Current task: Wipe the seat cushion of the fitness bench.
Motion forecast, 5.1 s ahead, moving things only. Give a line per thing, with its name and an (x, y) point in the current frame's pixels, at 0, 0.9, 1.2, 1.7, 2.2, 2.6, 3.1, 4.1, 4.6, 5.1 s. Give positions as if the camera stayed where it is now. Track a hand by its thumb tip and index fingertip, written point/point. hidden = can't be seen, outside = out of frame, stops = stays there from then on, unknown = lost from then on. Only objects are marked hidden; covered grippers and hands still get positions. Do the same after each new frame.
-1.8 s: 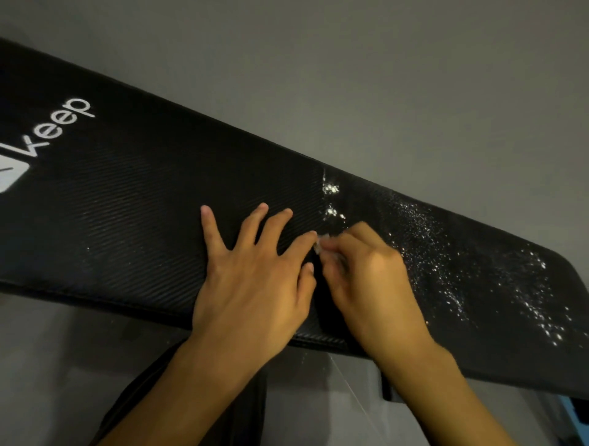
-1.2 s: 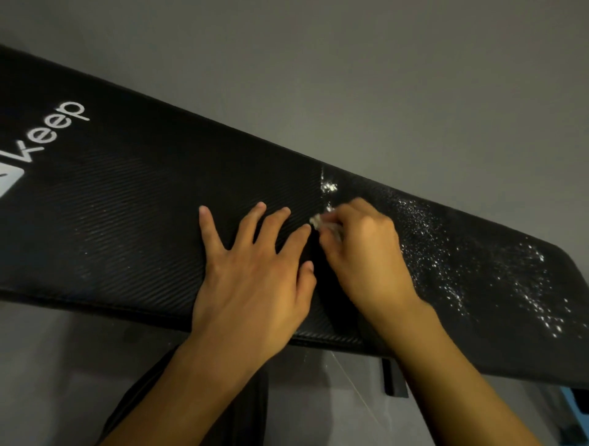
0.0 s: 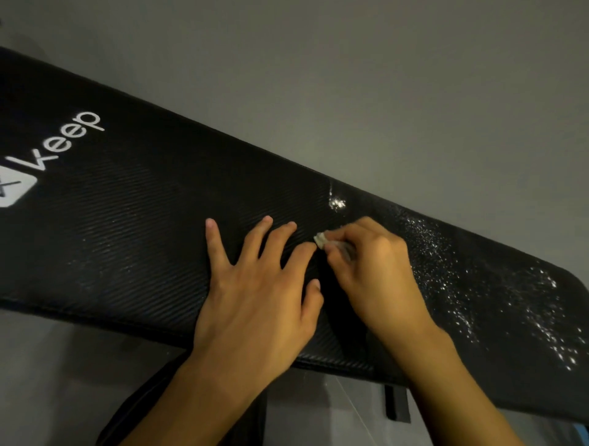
small crumpled white wipe: (323, 241) (330, 212) (324, 208) (325, 215) (321, 279) (338, 387) (362, 317) (360, 272) (355, 288) (368, 369)
left hand: (313, 284)/(303, 252) (313, 285)/(302, 253) (313, 287)/(302, 254) (313, 286)/(302, 255) (305, 278)/(303, 251) (305, 279)/(304, 255) (333, 294)/(332, 263) stops
right hand: (331, 241)/(323, 233) (337, 210)/(333, 205) (328, 208)/(324, 203) (333, 218)/(328, 212) (331, 280)/(323, 282) (350, 383)/(346, 391) (372, 322)/(364, 306) (366, 282)/(361, 274) (361, 294)/(355, 283) (380, 380)/(365, 366)

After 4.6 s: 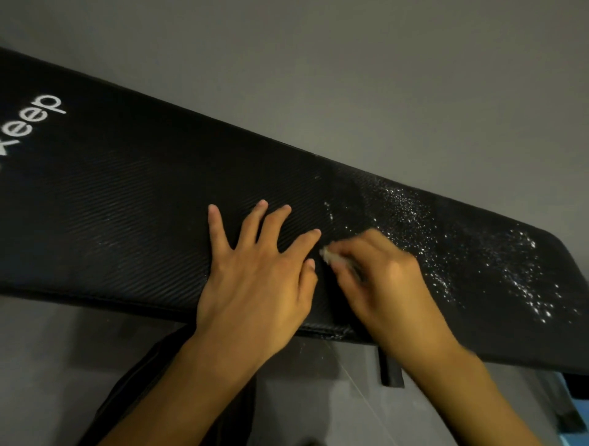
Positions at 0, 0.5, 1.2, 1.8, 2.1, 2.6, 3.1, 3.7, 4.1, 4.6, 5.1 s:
small crumpled white wipe: (329, 255) (342, 328) (333, 328) (327, 267) (322, 179) (319, 245) (321, 201) (327, 194) (351, 325) (372, 311) (372, 274)
left hand: (307, 260)/(308, 232) (307, 261)/(308, 233) (307, 262)/(308, 233) (306, 261)/(301, 228) (306, 262)/(300, 231) (300, 257)/(294, 227) (302, 259)/(294, 231) (302, 263)/(296, 232) (311, 279)/(313, 250) (346, 275)/(345, 246) (347, 276)/(349, 246)
right hand: (334, 259)/(329, 251) (353, 337)/(339, 326) (336, 341)/(333, 322) (329, 274)/(325, 260) (325, 176)/(323, 174) (325, 244)/(318, 242) (323, 195)/(320, 198) (329, 188)/(328, 188) (356, 332)/(346, 320) (376, 315)/(372, 310) (375, 274)/(373, 270)

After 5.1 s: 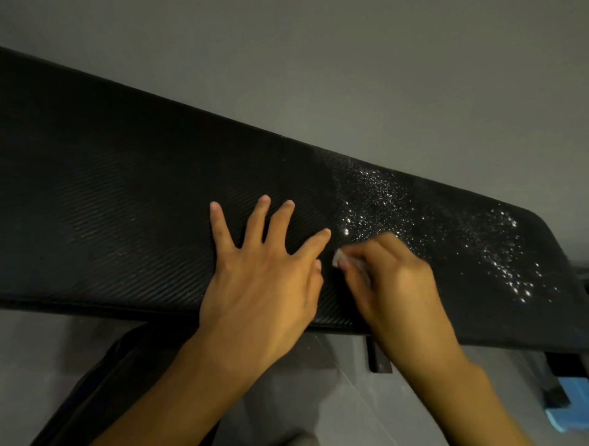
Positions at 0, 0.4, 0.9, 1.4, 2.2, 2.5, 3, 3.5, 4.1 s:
small crumpled white wipe: (340, 259) (336, 255) (335, 210) (334, 185) (326, 176) (325, 168) (340, 315) (365, 253) (364, 236)
left hand: (313, 262)/(317, 231) (312, 263)/(316, 232) (310, 262)/(314, 233) (316, 263)/(308, 227) (316, 260)/(296, 221) (315, 262)/(295, 223) (300, 256)/(297, 227) (336, 280)/(342, 249) (350, 260)/(343, 222)
right hand: (343, 259)/(341, 256) (343, 257)/(337, 250) (345, 208)/(338, 204) (342, 183)/(336, 181) (333, 173)/(328, 172) (330, 163)/(327, 162) (347, 315)/(338, 307) (367, 252)/(365, 246) (371, 238)/(367, 228)

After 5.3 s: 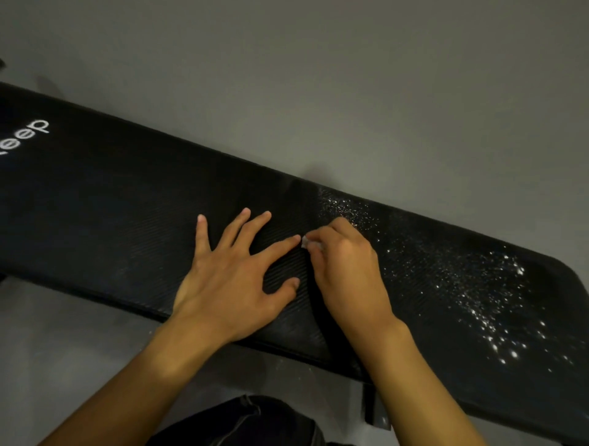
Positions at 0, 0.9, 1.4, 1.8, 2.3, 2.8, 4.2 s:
small crumpled white wipe: (306, 243) (313, 222) (320, 186) (309, 283) (334, 292) (338, 273) (340, 210)
left hand: (297, 277)/(298, 227) (317, 253)/(306, 203) (313, 256)/(300, 216) (296, 242)/(300, 214) (313, 264)/(313, 230) (315, 263)/(312, 230) (313, 256)/(311, 222)
right hand: (313, 241)/(307, 236) (319, 218)/(313, 216) (326, 183)/(323, 184) (315, 281)/(305, 280) (339, 292)/(331, 292) (344, 272)/(339, 270) (344, 208)/(340, 207)

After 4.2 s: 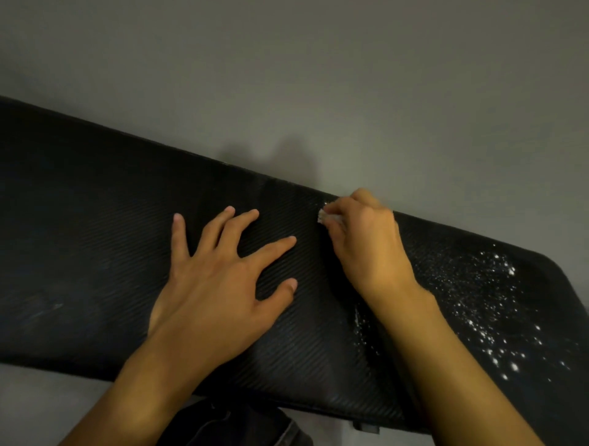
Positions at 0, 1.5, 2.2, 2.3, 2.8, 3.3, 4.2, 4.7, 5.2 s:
small crumpled white wipe: (324, 216) (349, 340) (336, 305) (337, 266) (339, 284) (347, 247) (348, 211) (321, 281) (337, 266)
left hand: (295, 278)/(291, 232) (325, 293)/(332, 258) (316, 290)/(323, 254) (317, 290)/(322, 254) (317, 289)/(321, 252) (317, 288)/(320, 252) (316, 289)/(321, 257) (315, 291)/(294, 247) (312, 279)/(295, 236)
right hand: (328, 214)/(324, 212) (358, 343)/(347, 333) (342, 303)/(335, 301) (344, 266)/(339, 262) (344, 282)/(339, 278) (354, 243)/(348, 238) (354, 206)/(349, 207) (325, 282)/(316, 276) (343, 264)/(334, 264)

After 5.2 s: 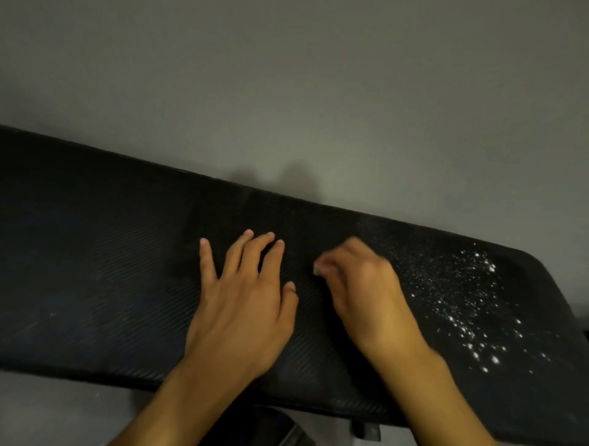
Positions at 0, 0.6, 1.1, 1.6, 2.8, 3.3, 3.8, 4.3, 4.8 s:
small crumpled white wipe: (318, 269) (374, 317) (366, 295) (360, 276) (352, 261) (344, 230) (352, 218) (350, 355) (387, 354)
left hand: (292, 281)/(278, 242) (340, 310)/(338, 279) (343, 311)/(342, 274) (343, 310)/(343, 274) (346, 308)/(337, 266) (345, 308)/(326, 264) (345, 308)/(326, 263) (333, 297)/(329, 262) (347, 325)/(341, 294)
right hand: (323, 266)/(315, 267) (378, 317)/(373, 309) (371, 295)/(365, 288) (364, 275)/(360, 269) (358, 256)/(353, 252) (349, 223)/(345, 221) (358, 212)/(353, 215) (359, 351)/(350, 348) (393, 355)/(384, 345)

